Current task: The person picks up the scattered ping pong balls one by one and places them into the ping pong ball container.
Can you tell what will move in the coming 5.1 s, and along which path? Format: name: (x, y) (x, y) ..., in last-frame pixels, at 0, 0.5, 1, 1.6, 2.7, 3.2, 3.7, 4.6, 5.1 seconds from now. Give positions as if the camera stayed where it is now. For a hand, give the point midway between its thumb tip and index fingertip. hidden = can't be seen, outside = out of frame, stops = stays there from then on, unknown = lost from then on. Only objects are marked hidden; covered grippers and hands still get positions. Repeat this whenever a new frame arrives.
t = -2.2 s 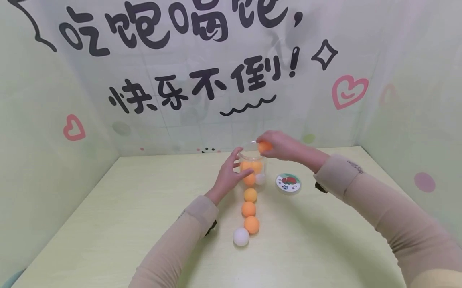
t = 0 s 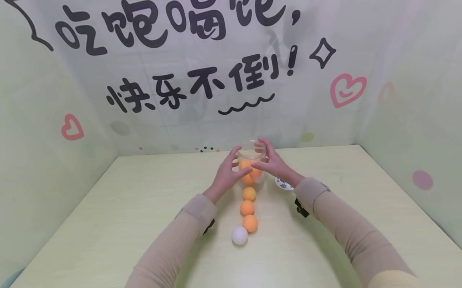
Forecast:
white ping pong ball: (240, 235) (240, 235) (240, 235) (240, 235) (238, 231) (239, 232) (237, 223) (239, 159) (241, 145)
left hand: (240, 157) (239, 156) (238, 154) (235, 212) (233, 230) (232, 234) (230, 223) (234, 158) (235, 146)

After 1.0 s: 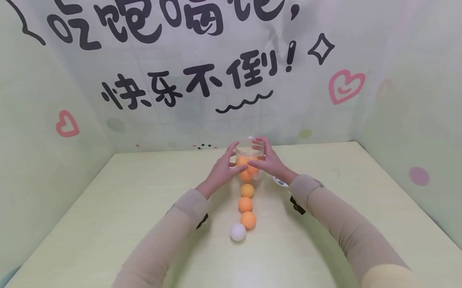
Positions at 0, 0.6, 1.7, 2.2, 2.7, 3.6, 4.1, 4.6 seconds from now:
white ping pong ball: (238, 232) (238, 232) (237, 232) (238, 233) (236, 224) (237, 158) (239, 144) (242, 144)
left hand: (236, 153) (234, 212) (232, 232) (230, 235) (229, 224) (232, 157) (233, 144) (237, 144)

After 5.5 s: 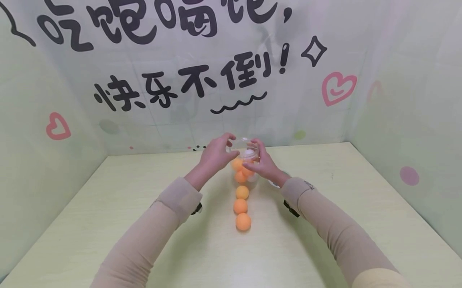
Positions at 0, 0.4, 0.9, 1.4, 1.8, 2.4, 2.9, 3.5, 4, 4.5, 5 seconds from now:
orange ping pong ball: (243, 222) (243, 222) (246, 224) (246, 231) (244, 228) (242, 209) (238, 189) (239, 162) (239, 145) (238, 162) (238, 162)
left hand: (231, 146) (241, 189) (240, 224) (241, 233) (241, 228) (238, 209) (235, 189) (235, 162) (234, 145) (230, 144) (227, 163)

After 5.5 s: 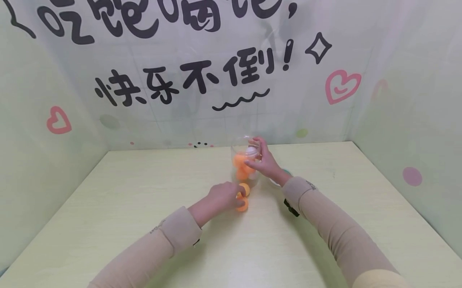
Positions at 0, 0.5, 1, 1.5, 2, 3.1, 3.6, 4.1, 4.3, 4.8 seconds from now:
orange ping pong ball: (241, 204) (242, 210) (240, 213) (238, 211) (235, 201) (229, 169) (227, 147) (237, 137) (241, 146) (241, 146)
left hand: (237, 201) (237, 209) (237, 216) (235, 212) (232, 201) (227, 171) (226, 148) (232, 133) (231, 133) (234, 173)

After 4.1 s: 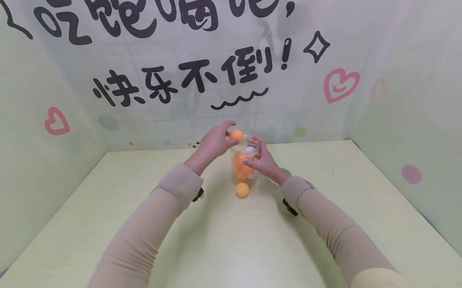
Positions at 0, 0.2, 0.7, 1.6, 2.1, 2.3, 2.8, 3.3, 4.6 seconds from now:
orange ping pong ball: (236, 136) (240, 145) stops
yellow-orange ping pong ball: (242, 190) (242, 190) (242, 190) (242, 191) (239, 194) (239, 194) (237, 192) (233, 182) (228, 143)
left hand: (231, 132) (230, 133) (233, 172) (237, 192) (235, 197) (235, 197) (235, 195) (231, 184) (227, 143)

